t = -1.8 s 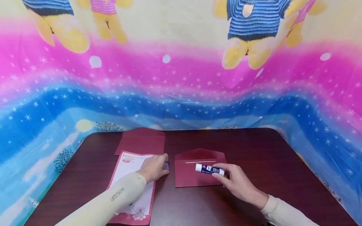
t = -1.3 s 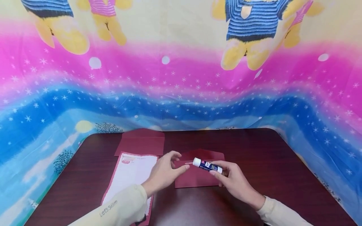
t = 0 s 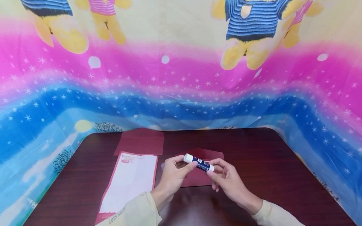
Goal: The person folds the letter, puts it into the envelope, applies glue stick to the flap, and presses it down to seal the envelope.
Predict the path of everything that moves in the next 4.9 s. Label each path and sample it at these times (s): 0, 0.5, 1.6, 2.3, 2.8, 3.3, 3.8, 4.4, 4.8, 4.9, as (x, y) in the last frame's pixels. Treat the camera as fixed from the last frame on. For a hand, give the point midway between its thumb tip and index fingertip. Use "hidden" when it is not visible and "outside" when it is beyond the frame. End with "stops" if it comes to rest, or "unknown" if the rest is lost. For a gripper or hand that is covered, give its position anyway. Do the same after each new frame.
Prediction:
blue and white glue stick: (199, 163) (199, 164) (200, 168) (208, 165) (208, 164) (209, 159) (202, 155) (191, 157) (189, 158) (188, 159)
left hand: (198, 161) (197, 161) (200, 165) (187, 171) (181, 178) (180, 178) (181, 180) stops
right hand: (209, 169) (209, 170) (205, 168) (214, 165) (214, 165) (213, 160) (202, 156) (191, 158) (189, 159) (188, 160)

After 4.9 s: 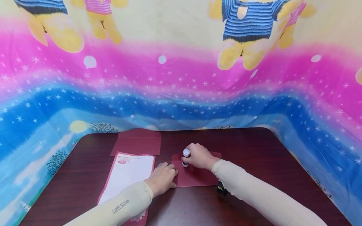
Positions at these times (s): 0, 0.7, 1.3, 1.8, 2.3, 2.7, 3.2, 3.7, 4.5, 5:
blue and white glue stick: (186, 159) (190, 159) (199, 159) (207, 159) (212, 158) (212, 156) (194, 158) (187, 159) (195, 158) (205, 158)
right hand: (186, 160) (190, 162) (200, 161) (208, 161) (212, 161) (212, 157) (194, 159) (186, 161) (194, 160) (204, 160)

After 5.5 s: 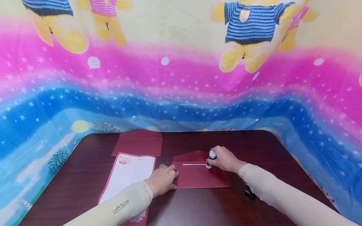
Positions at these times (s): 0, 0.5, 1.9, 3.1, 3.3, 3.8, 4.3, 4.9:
blue and white glue stick: (211, 160) (213, 159) (207, 157) (198, 166) (196, 166) (197, 166) (198, 166) (197, 170)
left hand: (178, 183) (178, 184) (185, 168) (197, 161) (197, 161) (197, 161) (198, 162) (197, 166)
right hand: (211, 161) (213, 161) (212, 156) (205, 176) (205, 175) (205, 175) (206, 174) (202, 177)

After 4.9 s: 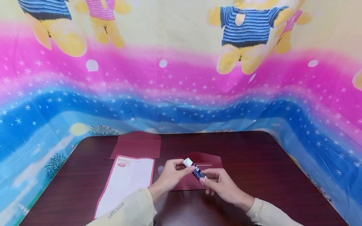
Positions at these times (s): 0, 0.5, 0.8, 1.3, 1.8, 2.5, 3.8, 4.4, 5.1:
blue and white glue stick: (196, 171) (201, 169) (201, 170) (200, 170) (200, 169) (197, 171) (196, 178) stops
translucent glue stick cap: (161, 170) (161, 170) (161, 170) (162, 169) (174, 163) (181, 165) (182, 177) stops
left hand: (196, 167) (176, 161) (169, 165) (165, 172) (177, 164) (185, 165) (186, 180) (188, 178) (189, 178)

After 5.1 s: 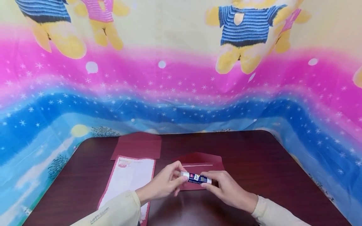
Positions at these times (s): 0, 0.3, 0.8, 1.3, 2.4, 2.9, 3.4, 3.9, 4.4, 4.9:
blue and white glue stick: (197, 178) (198, 178) (197, 180) (199, 179) (219, 170) (228, 164) (238, 161) (244, 161) stops
translucent glue stick cap: (184, 176) (187, 173) (190, 175) (192, 173) (212, 161) (222, 154) (233, 153) (239, 153) stops
left hand: (189, 179) (191, 175) (193, 176) (193, 173) (191, 179) (191, 180) (189, 183) (188, 185) stops
right hand: (200, 183) (201, 183) (197, 185) (201, 184) (219, 172) (229, 165) (238, 163) (245, 163) stops

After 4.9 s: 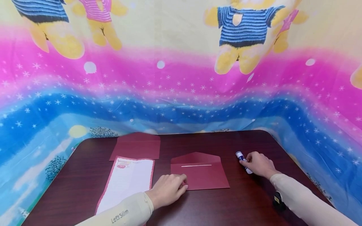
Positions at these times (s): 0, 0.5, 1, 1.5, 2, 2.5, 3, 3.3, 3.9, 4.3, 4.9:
left hand: (187, 186) (188, 187) (187, 187) (187, 187) (184, 178) (183, 163) (186, 164) (187, 166) (191, 174) (205, 179) (194, 179)
right hand: (246, 165) (246, 164) (248, 165) (248, 164) (240, 151) (218, 161) (212, 164) (211, 165) (209, 175) stops

